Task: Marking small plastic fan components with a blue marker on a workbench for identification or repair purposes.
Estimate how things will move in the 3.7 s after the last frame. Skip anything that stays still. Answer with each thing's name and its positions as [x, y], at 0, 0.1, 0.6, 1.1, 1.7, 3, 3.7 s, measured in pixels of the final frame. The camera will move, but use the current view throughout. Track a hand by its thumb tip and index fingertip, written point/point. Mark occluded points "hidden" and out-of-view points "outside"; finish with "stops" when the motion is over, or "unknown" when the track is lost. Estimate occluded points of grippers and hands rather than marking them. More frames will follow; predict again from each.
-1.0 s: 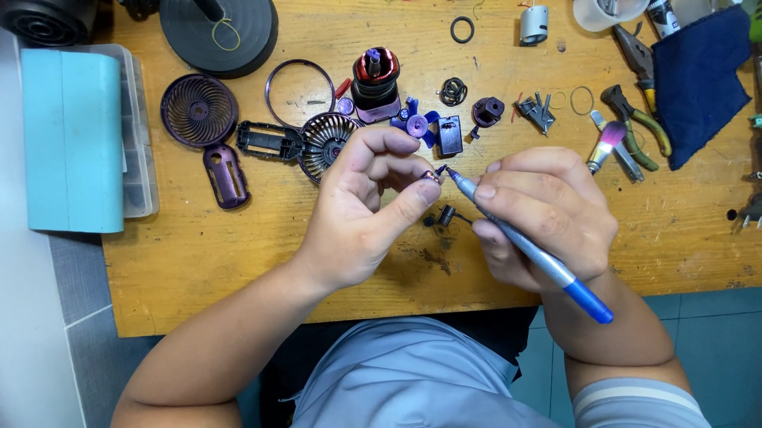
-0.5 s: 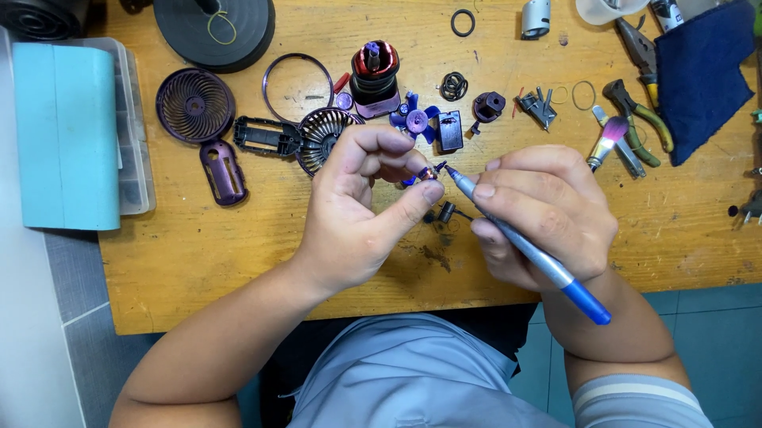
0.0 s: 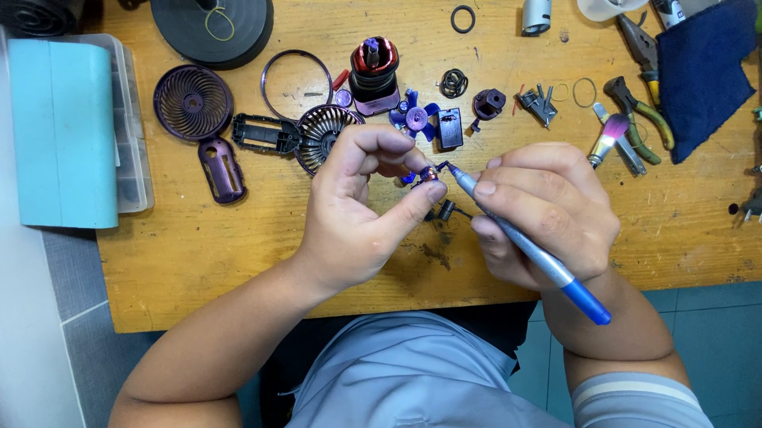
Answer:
left hand: [438, 188]/[408, 146] [439, 189]/[408, 147] [438, 189]/[409, 149] [438, 189]/[412, 152] [439, 189]/[415, 153] [439, 189]/[417, 171] [434, 189]/[424, 173]

